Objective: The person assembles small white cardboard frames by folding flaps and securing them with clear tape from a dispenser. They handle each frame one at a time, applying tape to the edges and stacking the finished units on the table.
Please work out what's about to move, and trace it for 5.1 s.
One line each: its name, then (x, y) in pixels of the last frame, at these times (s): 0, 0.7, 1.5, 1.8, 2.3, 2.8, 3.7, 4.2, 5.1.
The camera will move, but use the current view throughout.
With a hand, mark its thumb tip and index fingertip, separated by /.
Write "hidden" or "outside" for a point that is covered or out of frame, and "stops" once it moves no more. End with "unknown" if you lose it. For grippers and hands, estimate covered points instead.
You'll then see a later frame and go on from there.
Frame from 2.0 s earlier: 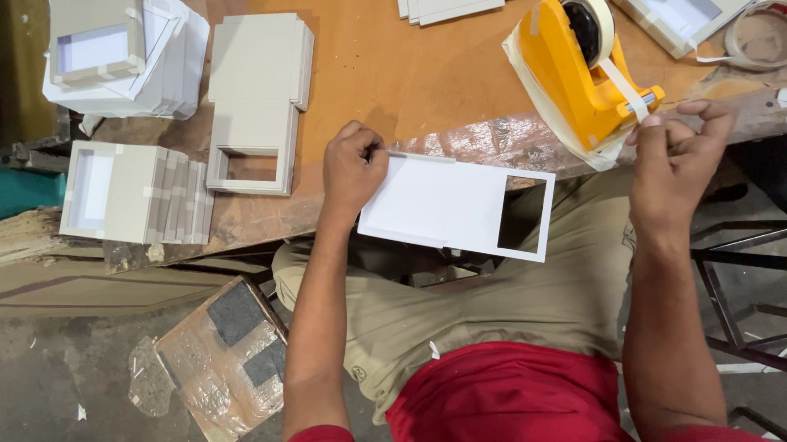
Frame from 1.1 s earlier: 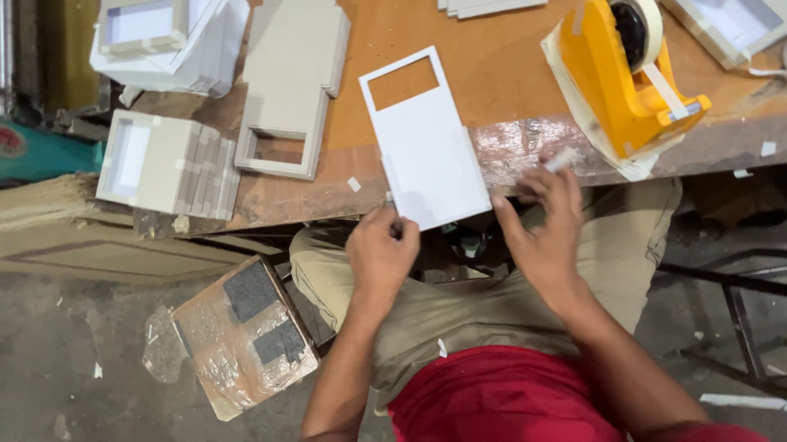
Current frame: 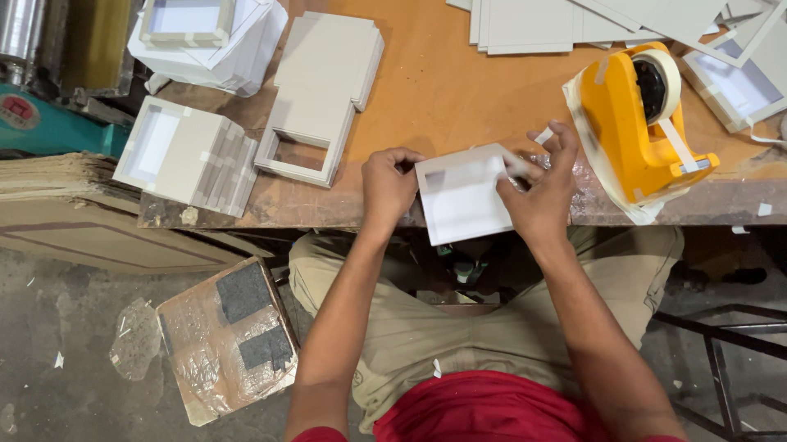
white cardboard box frame with window: (467, 194) (469, 188) (486, 156) (477, 171) (464, 215) (460, 246) (425, 252) (474, 171) (445, 219)
small piece of tape: (544, 135) (555, 119) (564, 120) (541, 147) (500, 196) (467, 216) hidden hidden hidden
left hand: (424, 165)/(420, 161) (423, 168)/(426, 149) (433, 152)/(416, 113) (417, 160)/(416, 155) (444, 202)/(434, 211) (444, 228)/(432, 243) (448, 249)/(437, 260) (406, 184)/(403, 188) (416, 181)/(415, 175)
right hand: (500, 176)/(551, 124) (502, 164)/(573, 102) (512, 158)/(586, 105) (494, 170)/(529, 123) (521, 196)/(515, 132) (479, 219)/(479, 142) (472, 238)/(476, 145) (547, 158)/(643, 106) (467, 202)/(465, 160)

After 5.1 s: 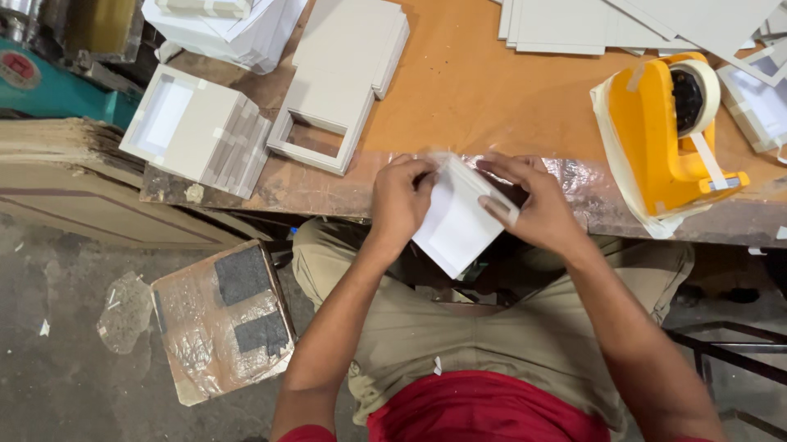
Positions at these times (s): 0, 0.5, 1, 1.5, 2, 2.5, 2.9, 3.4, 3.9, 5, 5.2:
white cardboard box frame with window: (460, 215) (471, 204) (468, 203) (463, 205) (471, 159) (469, 166) (468, 166) (468, 168) (469, 169) (471, 234) (471, 232)
small piece of tape: hidden hidden hidden hidden hidden (705, 147) (723, 157) (704, 197) hidden (555, 193) (542, 206)
left hand: (434, 174)/(434, 167) (437, 175)/(442, 169) (437, 172)/(445, 166) (449, 168)/(454, 156) (424, 153)/(421, 152) (427, 152)/(424, 149) (428, 152)/(421, 155) (429, 154)/(422, 155) (430, 154)/(421, 154) (440, 192)/(430, 185) (442, 193)/(432, 187)
right hand: (484, 200)/(486, 158) (493, 186)/(491, 157) (489, 185)/(487, 156) (485, 183)/(492, 173) (731, 173)/(741, 161) (717, 159)/(719, 157) (734, 175)/(740, 169) (715, 213)/(750, 216) (729, 232)/(764, 238) (571, 195)/(590, 152) (552, 206)/(555, 163)

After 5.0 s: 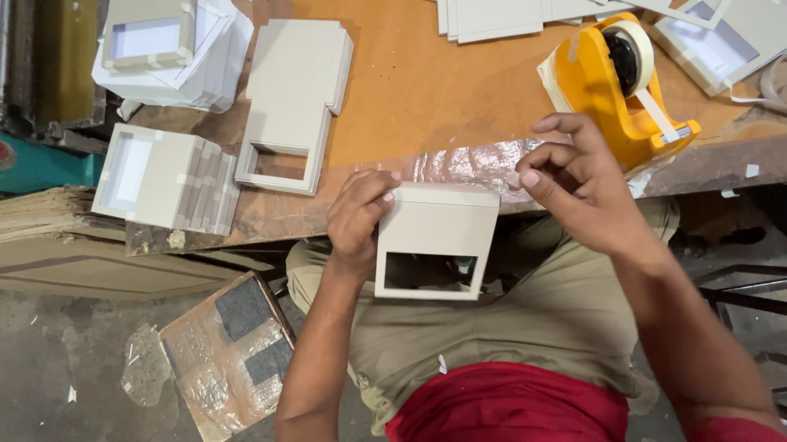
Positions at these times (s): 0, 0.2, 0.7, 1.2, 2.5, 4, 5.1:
white cardboard box frame with window: (437, 236) (437, 233) (435, 235) (437, 237) (446, 199) (459, 207) (455, 197)
small piece of tape: (513, 179) (502, 194) (489, 201) (486, 200) hidden hidden hidden
left hand: (399, 201)/(387, 197) (401, 202)/(389, 199) (399, 203)/(388, 202) (401, 210)/(388, 210) (419, 183)/(418, 152) (425, 188)/(411, 155) (424, 183)/(421, 163)
right hand: (527, 178)/(537, 132) (512, 193)/(507, 150) (499, 202)/(498, 157) (501, 202)/(524, 145) (473, 172)/(484, 161) (578, 159)/(587, 153) (675, 154)/(673, 163)

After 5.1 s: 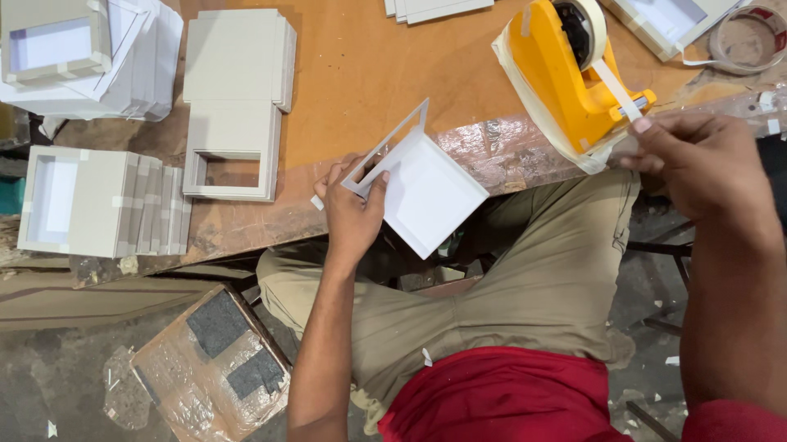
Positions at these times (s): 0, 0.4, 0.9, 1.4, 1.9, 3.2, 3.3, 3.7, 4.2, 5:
white cardboard box frame with window: (421, 188) (418, 189) (424, 187) (415, 178) (414, 172) (412, 170) (412, 172) (417, 176) stops
small piece of tape: (635, 115) (575, 140) (508, 167) (463, 215) (447, 210) stops
left hand: (386, 176)/(381, 155) (405, 226)/(376, 154) (445, 255)/(430, 226) (430, 230)/(425, 222) (431, 222)/(425, 213) (435, 220)/(427, 208) (433, 221)/(426, 209) (430, 212)/(427, 210) (430, 228)/(429, 213) (422, 227)/(424, 201)
right hand: (639, 123)/(638, 132) (580, 195)/(622, 145) (482, 207)/(513, 165) (464, 224)/(463, 211) (453, 209)/(480, 163) (451, 206)/(471, 165) (449, 211)/(469, 166) (448, 215)/(469, 171) (454, 220)/(476, 173) (450, 216)/(481, 176)

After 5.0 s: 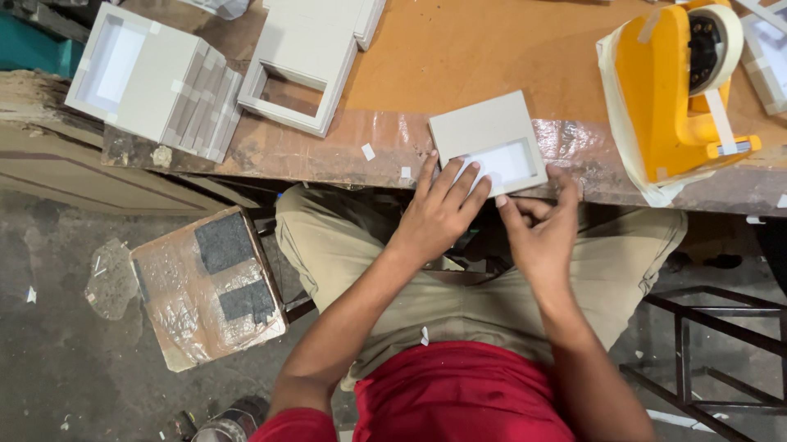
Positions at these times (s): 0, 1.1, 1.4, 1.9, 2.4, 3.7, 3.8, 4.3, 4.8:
small piece of tape: hidden hidden (708, 113) (739, 110) (728, 162) (515, 183) (514, 182) (513, 179) (505, 177)
left hand: (472, 204)/(483, 178) (403, 123)/(413, 89) (476, 187)/(478, 168) (479, 186)/(478, 168) (476, 185)/(472, 168) (494, 191)/(487, 180) stops
right hand: (502, 202)/(547, 169) (660, 183)/(683, 183) (706, 128)/(724, 122) (747, 122)/(761, 116) (737, 179)/(783, 178) (521, 189)/(544, 180) (521, 187)/(543, 179) (522, 187)/(543, 177) (515, 182)/(537, 175)

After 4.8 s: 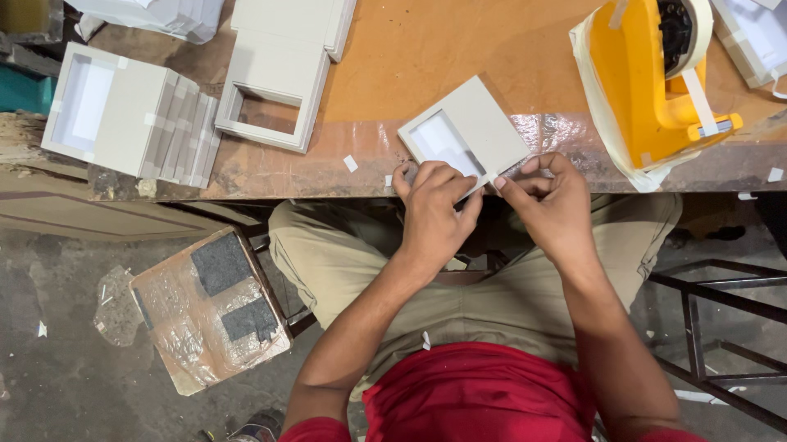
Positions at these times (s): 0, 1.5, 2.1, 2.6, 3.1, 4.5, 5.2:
white cardboard box frame with window: (464, 139) (485, 176) (524, 249) (434, 135) (476, 95) (476, 83) (481, 102)
small piece of tape: (492, 178) (495, 224) (525, 326) hidden hidden hidden hidden
small piece of tape: hidden hidden hidden hidden hidden (636, 195) (506, 142)
left hand: (479, 194)/(475, 184) (479, 244)/(432, 135) (504, 343)/(461, 200) (450, 169)/(388, 117) (450, 150)/(437, 118) (445, 142)/(473, 27) (482, 156)/(468, 63)
right hand: (502, 182)/(523, 173) (510, 235)/(511, 217) (544, 314)/(569, 283) (581, 193)/(602, 187) (726, 131)/(749, 124) (640, 203)/(655, 210) (511, 147)/(533, 147)

